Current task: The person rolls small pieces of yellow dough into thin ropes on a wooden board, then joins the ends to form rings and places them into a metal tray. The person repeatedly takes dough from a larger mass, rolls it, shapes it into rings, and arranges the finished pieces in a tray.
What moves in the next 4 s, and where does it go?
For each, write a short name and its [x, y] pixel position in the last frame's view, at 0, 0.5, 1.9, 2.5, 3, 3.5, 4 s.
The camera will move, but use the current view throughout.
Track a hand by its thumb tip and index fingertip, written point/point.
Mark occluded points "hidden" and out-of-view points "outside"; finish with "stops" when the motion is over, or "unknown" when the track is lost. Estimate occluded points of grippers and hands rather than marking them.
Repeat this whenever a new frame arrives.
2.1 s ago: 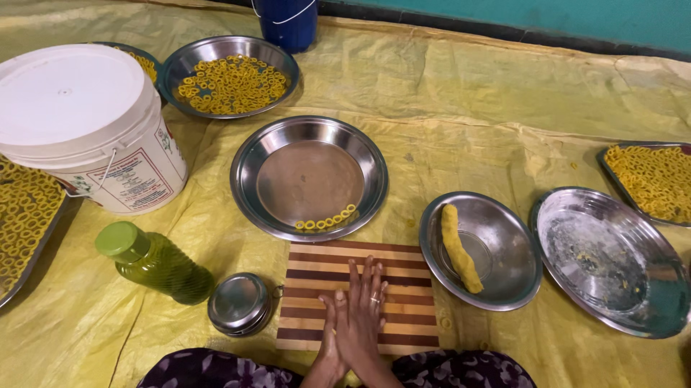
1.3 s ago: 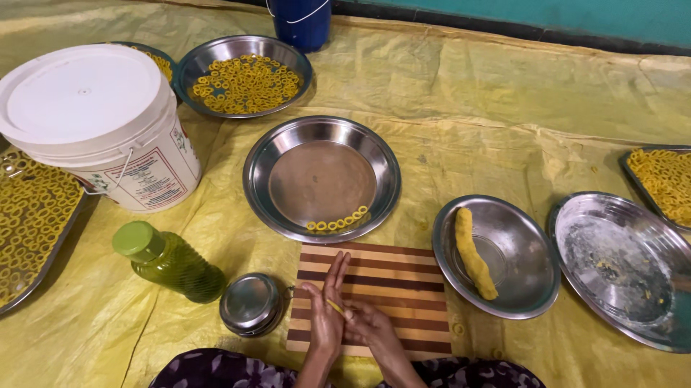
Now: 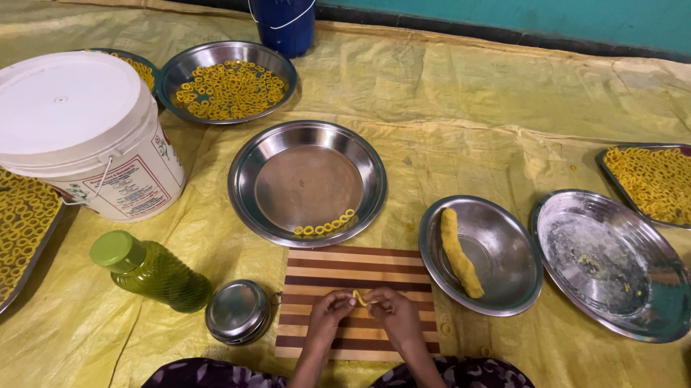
thick yellow dough log: [457, 254] [457, 254] [457, 254] [457, 254] [456, 252] [456, 249] [455, 240]
small yellow dough piece: [360, 299] [362, 299] [359, 297] [352, 296] [351, 294] [290, 214] hidden
left hand: [352, 302]/[356, 299] [356, 307]/[360, 296] [352, 306]/[355, 297] [353, 299]/[353, 298] [348, 295]/[351, 294] [282, 219]/[284, 212] [288, 226]/[282, 219]
right hand: [371, 308]/[367, 299] [370, 305]/[373, 297] [382, 300]/[380, 294] [479, 277]/[481, 265] [468, 276]/[473, 263] stops

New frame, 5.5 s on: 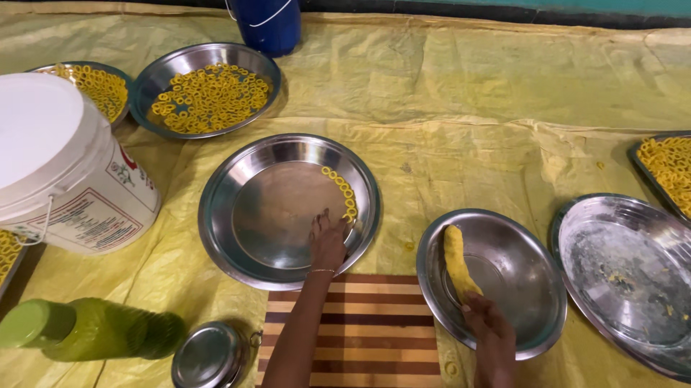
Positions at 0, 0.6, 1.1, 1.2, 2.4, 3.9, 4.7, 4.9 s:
thick yellow dough log: [459, 269] [460, 270] [460, 269] [461, 270] [460, 280] stops
left hand: [340, 237]/[346, 218] [343, 223]/[342, 215] [346, 227]/[344, 221] [346, 227]/[342, 223] [329, 384]/[332, 372] [321, 366]/[325, 357] stops
right hand: [469, 311]/[468, 296] [465, 310]/[466, 296] [465, 309]/[466, 295] [465, 308]/[465, 294] [508, 316]/[501, 301] [480, 321]/[484, 320] [479, 323]/[490, 317] [477, 328]/[489, 324]

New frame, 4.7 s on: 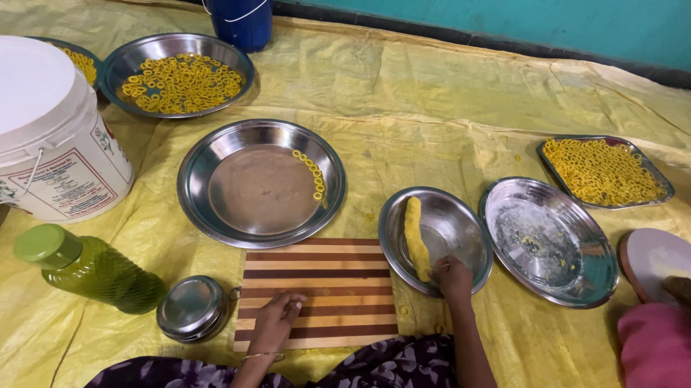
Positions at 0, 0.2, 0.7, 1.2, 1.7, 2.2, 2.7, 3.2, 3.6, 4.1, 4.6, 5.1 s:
left hand: [300, 305]/[303, 299] [299, 305]/[303, 300] [300, 304]/[304, 298] [304, 294]/[315, 292] [276, 290]/[285, 271] [277, 296]/[310, 282] [283, 305]/[325, 298] [283, 312]/[321, 302] [283, 308]/[324, 299] [288, 299]/[325, 288] [286, 295]/[327, 282] [276, 298]/[315, 290]
right hand: [430, 273]/[438, 268] [428, 280]/[438, 276] [443, 264]/[435, 265] [369, 295]/[363, 296] [291, 341]/[278, 334] [256, 314]/[278, 273] [308, 280]/[318, 254] [306, 283]/[322, 257] [306, 283]/[321, 254] [274, 301]/[306, 268] [278, 297]/[292, 266] [274, 288]/[302, 249]

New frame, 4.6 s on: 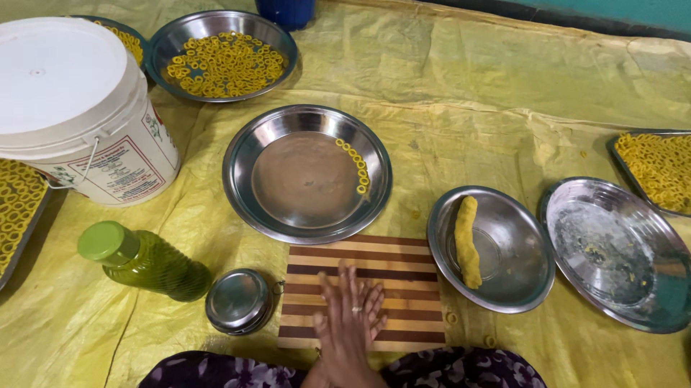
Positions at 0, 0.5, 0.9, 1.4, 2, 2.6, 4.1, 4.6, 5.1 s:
small yellow dough piece: hidden hidden [353, 328] [324, 302] [368, 274] [359, 284] [365, 286] [363, 289] [357, 282]
left hand: [330, 293]/[372, 281] [321, 296]/[358, 287] [308, 288]/[368, 271] [282, 278]/[319, 242] [349, 286]/[357, 284] [350, 284]/[354, 279] [357, 294]/[360, 287] [356, 295]/[354, 290] [343, 280]/[352, 281]
right hand: [327, 299]/[342, 267] [324, 290]/[352, 249] [370, 261]/[388, 237] [334, 317]/[330, 297] [374, 277]/[373, 267] [371, 293]/[365, 285] [371, 290]/[371, 281] [367, 290]/[368, 283] [423, 271]/[414, 265]

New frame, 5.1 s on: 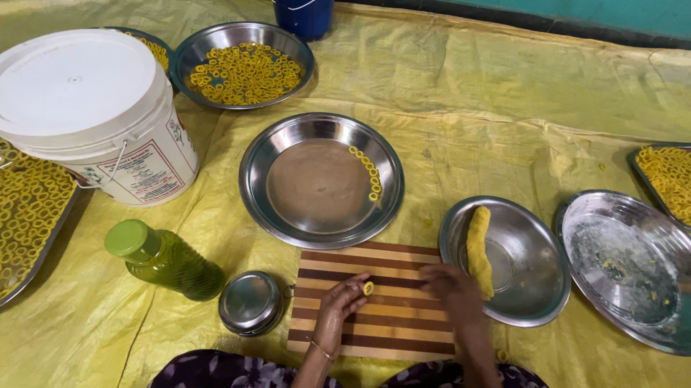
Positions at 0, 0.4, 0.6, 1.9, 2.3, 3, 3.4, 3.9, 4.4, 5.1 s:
small yellow dough piece: [368, 288] [364, 294] [360, 288] [362, 206] [367, 208] stops
left hand: [355, 285]/[363, 286] [361, 288]/[364, 289] [363, 293]/[361, 292] [358, 207]/[361, 205] [362, 207]/[365, 207] [357, 209]/[364, 204] [358, 209]/[364, 204] [356, 221]/[368, 212] [315, 290]/[322, 287] [318, 284]/[325, 283]
right hand: [435, 279]/[426, 273] [500, 282]/[500, 264] [488, 279]/[486, 261] [414, 253]/[406, 243] [413, 254]/[403, 245] [412, 254]/[402, 247] [411, 253]/[402, 245] [409, 259]/[399, 249] [485, 273]/[486, 266] [479, 292]/[487, 290]

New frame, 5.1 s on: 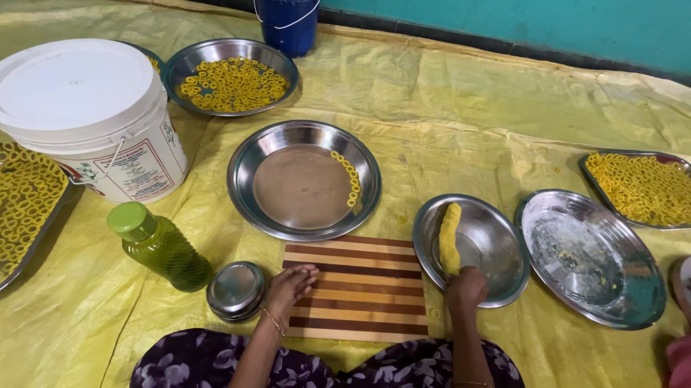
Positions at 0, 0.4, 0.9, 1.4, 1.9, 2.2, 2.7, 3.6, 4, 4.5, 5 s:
small yellow dough piece: hidden hidden hidden hidden [449, 258] [400, 258] hidden hidden hidden hidden hidden
left hand: [305, 269]/[313, 268] [304, 268]/[311, 268] [303, 268]/[311, 268] [303, 267]/[311, 267] [306, 266]/[314, 267] [317, 266]/[323, 268] [314, 254]/[329, 245] [334, 298]/[368, 279] [317, 280]/[353, 279] [318, 288]/[347, 265] [323, 287]/[361, 268]
right hand: [454, 277]/[462, 276] [456, 273]/[461, 266] [463, 275]/[460, 272] [459, 280]/[462, 278] [455, 264]/[450, 258] [407, 266]/[407, 264] [328, 304]/[315, 292] [332, 257]/[352, 229] [341, 263]/[355, 236] [342, 296]/[336, 265] [324, 279]/[349, 252]

